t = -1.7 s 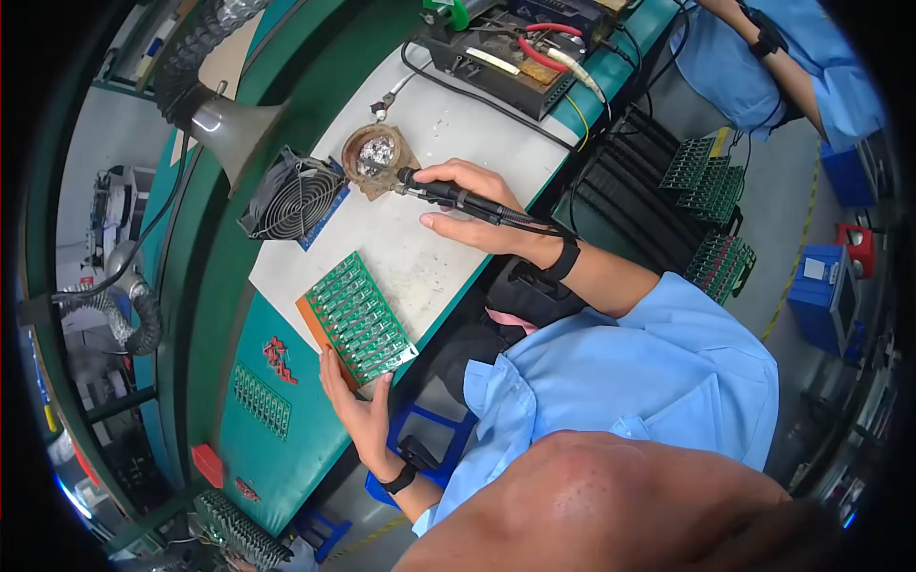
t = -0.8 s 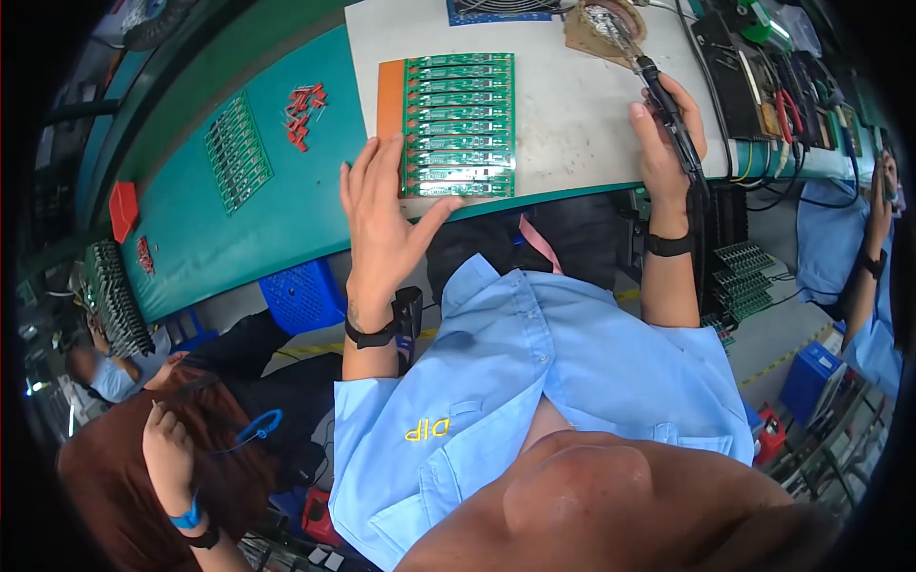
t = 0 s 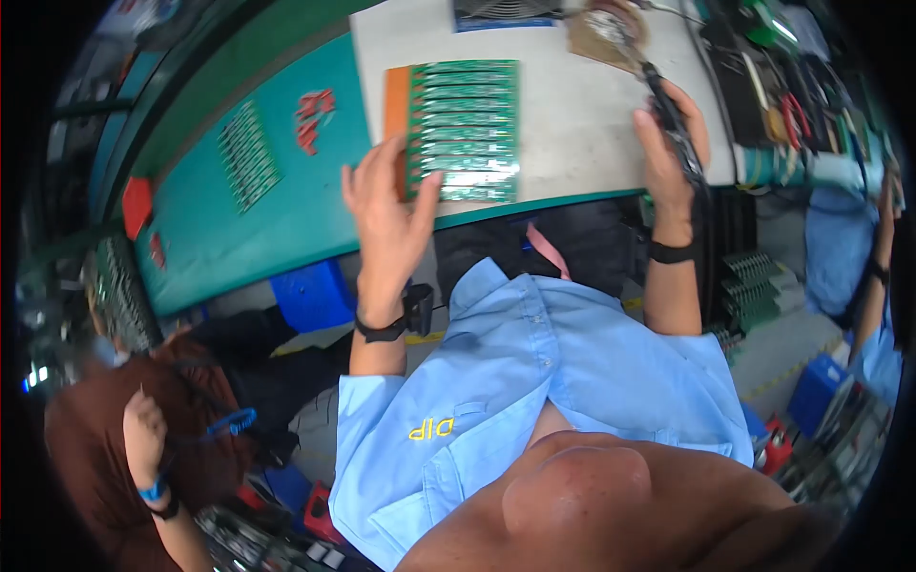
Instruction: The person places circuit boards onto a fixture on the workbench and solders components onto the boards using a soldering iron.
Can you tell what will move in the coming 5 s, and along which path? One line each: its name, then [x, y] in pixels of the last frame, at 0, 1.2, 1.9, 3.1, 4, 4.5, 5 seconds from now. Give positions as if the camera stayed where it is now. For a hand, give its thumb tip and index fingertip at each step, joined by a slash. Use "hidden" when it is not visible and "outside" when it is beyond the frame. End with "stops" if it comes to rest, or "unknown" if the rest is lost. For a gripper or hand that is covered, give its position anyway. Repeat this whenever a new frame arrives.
black soldering iron: [668, 117] [665, 108] [625, 56] stops
green circuit board panel: [464, 130] outside outside hidden hidden hidden hidden
green circuit board panel: [248, 157] [248, 157] [246, 151] [256, 183] [258, 178] [246, 145] [244, 144]
left hand: [438, 178]/[403, 137] [257, 48]/[264, 38] [245, 166]/[209, 177] [275, 177]/[227, 180] [271, 183]/[230, 186] [263, 173]/[223, 180] [248, 174]/[218, 179]
right hand: [636, 114]/[660, 82] [641, 108]/[663, 82] [674, 64]/[643, 42] [721, 465]/[411, 182] unknown

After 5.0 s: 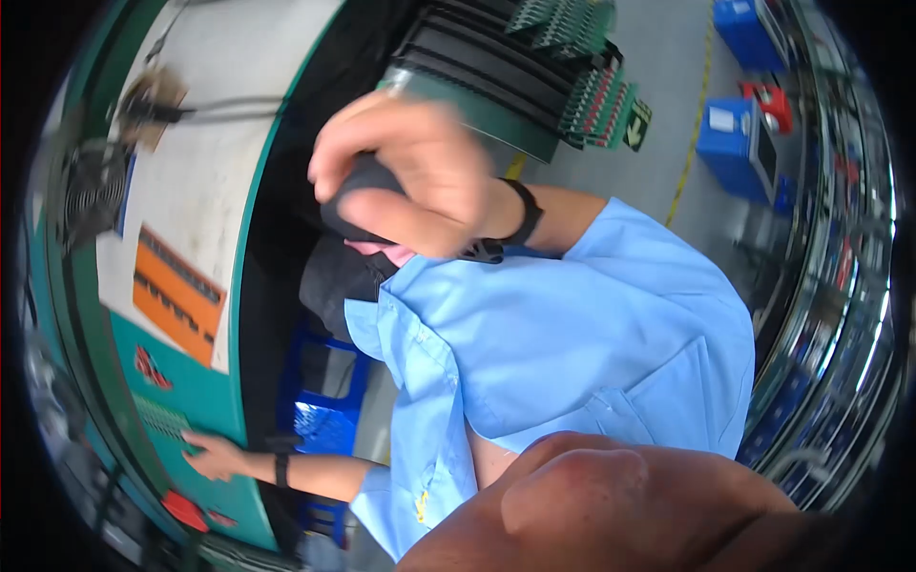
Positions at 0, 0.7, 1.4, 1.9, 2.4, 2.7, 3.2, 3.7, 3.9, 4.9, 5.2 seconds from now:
green circuit board panel: [162, 419] [159, 418] [160, 476] [403, 106] outside outside outside [517, 1] stops
green circuit board panel with red capacitors: [585, 103] [585, 103] [585, 103] [585, 103] [585, 103] [585, 103] [585, 103] [585, 103] [589, 101] [418, 180] [348, 281]
left hand: [180, 431]/[180, 450] [174, 429]/[180, 463] [193, 490]/[189, 475] [348, 260]/[308, 225] [174, 370]/[163, 374] [179, 349]/[166, 357] [185, 343]/[170, 353] [184, 341]/[169, 350] [186, 340]/[169, 349] [232, 375]/[227, 298] [241, 268]/[315, 223]
right hand: [350, 225]/[315, 156] [414, 124]/[409, 113] [363, 231]/[348, 217] [461, 155]/[449, 148] outside/[529, 5] outside/[522, 15] outside/[523, 19] [617, 49]/[630, 59] [609, 94]/[620, 101] [469, 116]/[456, 126] [299, 283]/[320, 260]

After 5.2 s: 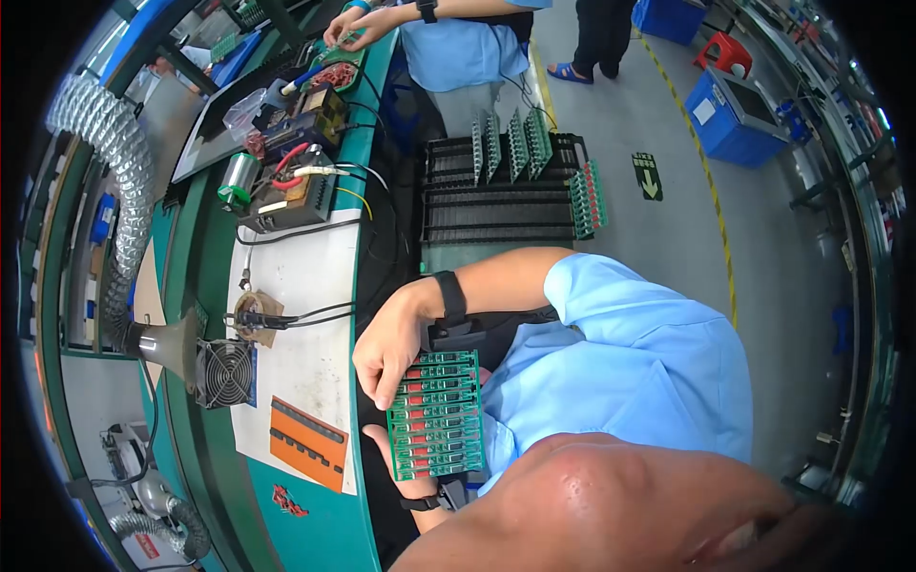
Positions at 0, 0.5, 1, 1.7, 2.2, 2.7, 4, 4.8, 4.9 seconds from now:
green circuit board panel with red capacitors: [435, 415] [414, 438] [394, 548] [334, 523] [320, 493] [326, 484] [314, 464] [258, 434] [281, 432]
orange fixture plate with grey back: [308, 443] [308, 443] [306, 443] [342, 410] [312, 386] [326, 426] [297, 436] [270, 415] [287, 429]
left hand: [353, 417]/[401, 381] [344, 462]/[420, 389] outside/[353, 534] outside/[293, 516] [320, 547]/[286, 475] [326, 514]/[304, 452] [338, 495]/[297, 502] [289, 484]/[281, 469] [265, 491]/[271, 453]
right hand: [383, 410]/[399, 399] [372, 440]/[386, 428] [343, 486]/[313, 481] [377, 435]/[340, 432] [302, 381]/[278, 374] [310, 442]/[293, 416] [302, 422]/[284, 406] [285, 383]/[263, 372] [286, 382]/[266, 391]

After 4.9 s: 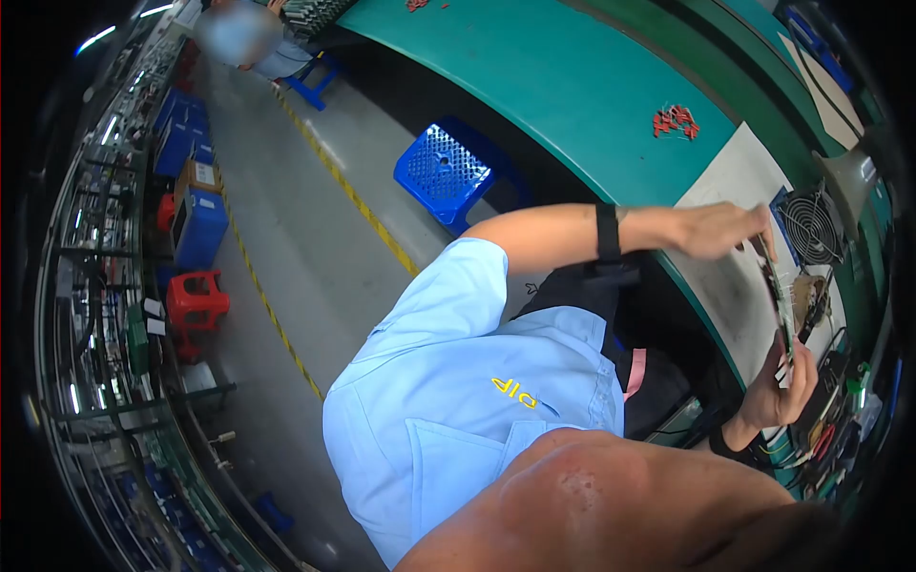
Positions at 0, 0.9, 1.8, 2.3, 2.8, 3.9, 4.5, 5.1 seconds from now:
black soldering iron: [810, 323] [810, 323] [816, 367] [798, 383] [774, 373] [774, 373] [774, 365] [772, 362]
green circuit board panel with red capacitors: [776, 300] [736, 263] [761, 281] [749, 273] [747, 270] hidden [745, 268] hidden
orange fixture plate with grey back: [770, 303] [693, 285] [702, 292] [686, 298] stops
left hand: [770, 227]/[767, 245] [733, 264]/[731, 222] [753, 294]/[785, 263] [751, 292]/[776, 276] [750, 292]/[773, 276] unknown
right hand: [784, 344]/[802, 340] [696, 301]/[718, 285] [809, 370]/[817, 359] [783, 398]/[793, 389] [745, 376]/[768, 366] [745, 375]/[768, 366] [743, 365]/[767, 355] [743, 362]/[766, 352]

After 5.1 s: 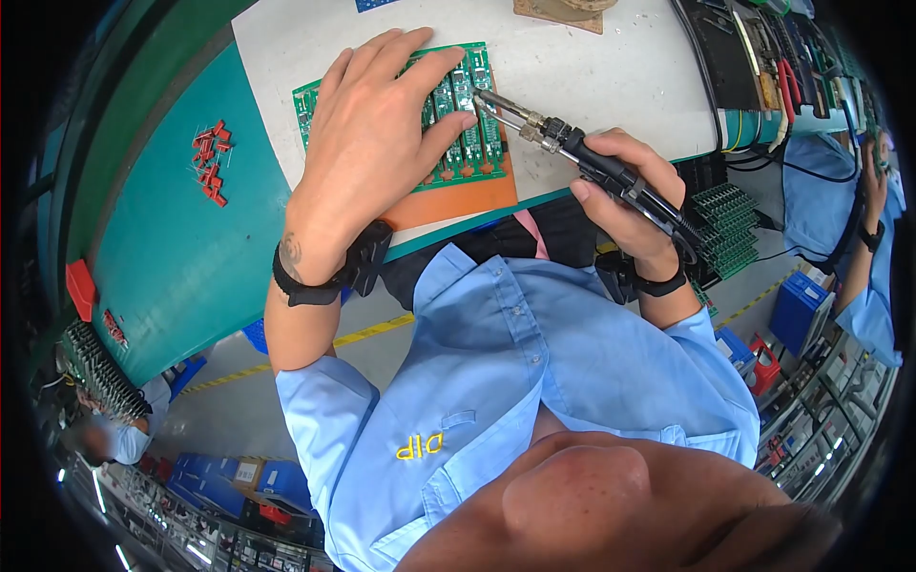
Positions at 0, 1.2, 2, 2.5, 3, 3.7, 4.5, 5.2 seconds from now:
black soldering iron: [603, 167] [579, 171] [576, 174] [562, 166] [568, 171] [553, 171] [542, 166] [543, 168]
right hand: [570, 189]/[584, 140] [554, 189]/[564, 142] [549, 198]/[561, 148] [539, 187]/[543, 140] [541, 189]/[548, 142] [526, 193]/[533, 144] [519, 186]/[522, 138] [521, 191]/[526, 139]

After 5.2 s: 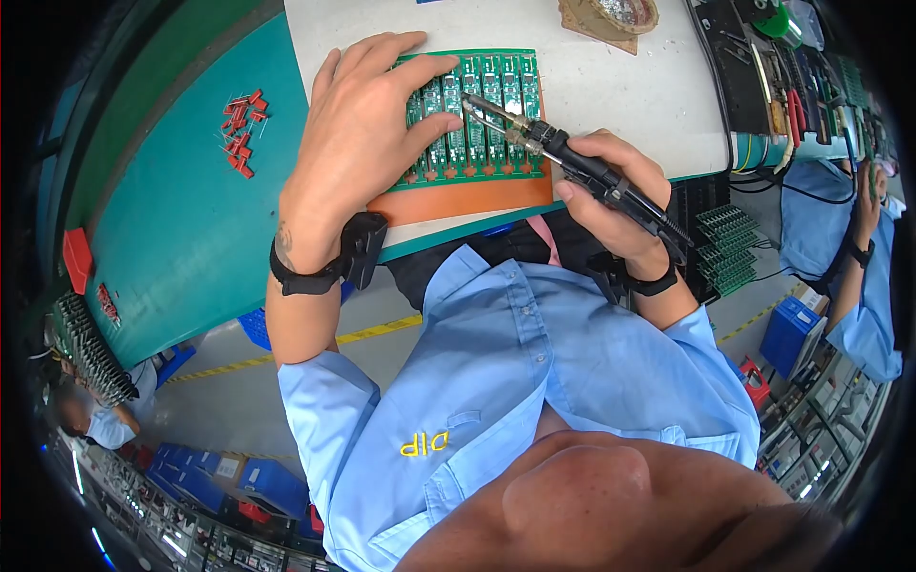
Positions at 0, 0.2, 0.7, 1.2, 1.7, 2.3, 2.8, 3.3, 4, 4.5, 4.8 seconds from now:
black soldering iron: [584, 170] [601, 175] [572, 168] [562, 165] [577, 171] [552, 167] [544, 163] [567, 170] [529, 162] [525, 160] [539, 162]
right hand: [561, 190]/[572, 142] [571, 195]/[585, 147] [547, 186]/[558, 139] [543, 184]/[548, 139] [550, 189]/[562, 144] [530, 187]/[535, 140] [524, 184]/[528, 138] [539, 186]/[548, 140] [508, 182]/[512, 137] [505, 180]/[507, 136] [513, 183]/[519, 136]

